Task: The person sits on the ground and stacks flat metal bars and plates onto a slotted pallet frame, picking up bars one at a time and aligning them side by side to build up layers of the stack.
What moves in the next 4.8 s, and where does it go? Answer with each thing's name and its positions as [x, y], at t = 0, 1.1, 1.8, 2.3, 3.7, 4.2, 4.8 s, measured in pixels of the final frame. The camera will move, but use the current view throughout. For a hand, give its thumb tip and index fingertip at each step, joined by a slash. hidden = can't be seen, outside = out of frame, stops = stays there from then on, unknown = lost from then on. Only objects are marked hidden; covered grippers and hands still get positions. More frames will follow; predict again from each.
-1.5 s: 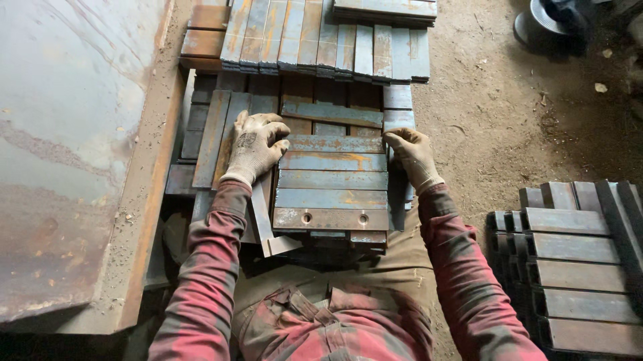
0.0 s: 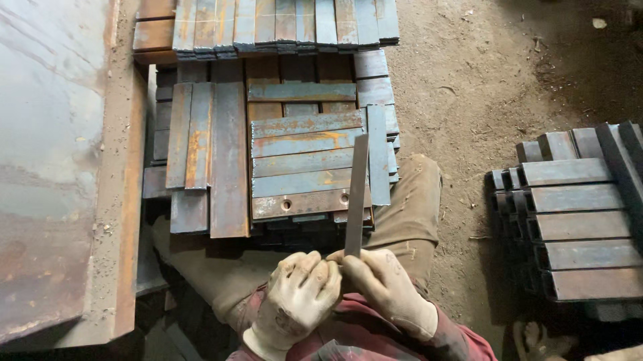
L-shaped metal try square: [356, 209] [359, 178] stops
blue-grey flat metal bar: [378, 155] [378, 155] [378, 155] [378, 155] [388, 204] stops
left hand: [330, 280]/[331, 261] [333, 233]/[335, 207] [330, 234]/[329, 206] [319, 236]/[335, 204] [331, 229]/[342, 204] stops
right hand: [347, 263]/[329, 264] [380, 226]/[381, 211] [371, 225]/[375, 207] [393, 199]/[391, 195] [395, 222]/[387, 228] stops

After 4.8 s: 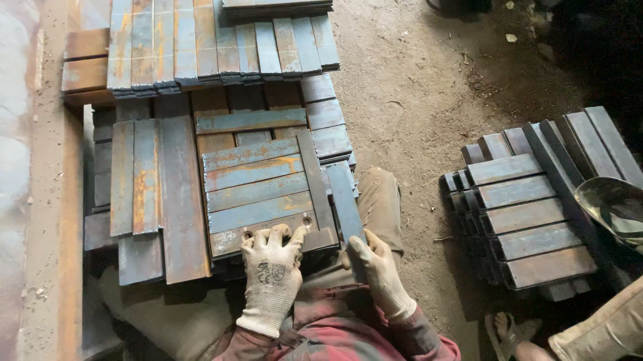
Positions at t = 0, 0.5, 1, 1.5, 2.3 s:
blue-grey flat metal bar: [349, 218] [347, 220] [350, 236] [345, 199] [342, 200]
right hand: [355, 238]/[350, 248] [355, 238]/[350, 245] [361, 253]/[350, 254] [352, 215]/[348, 225] [350, 217]/[347, 226]

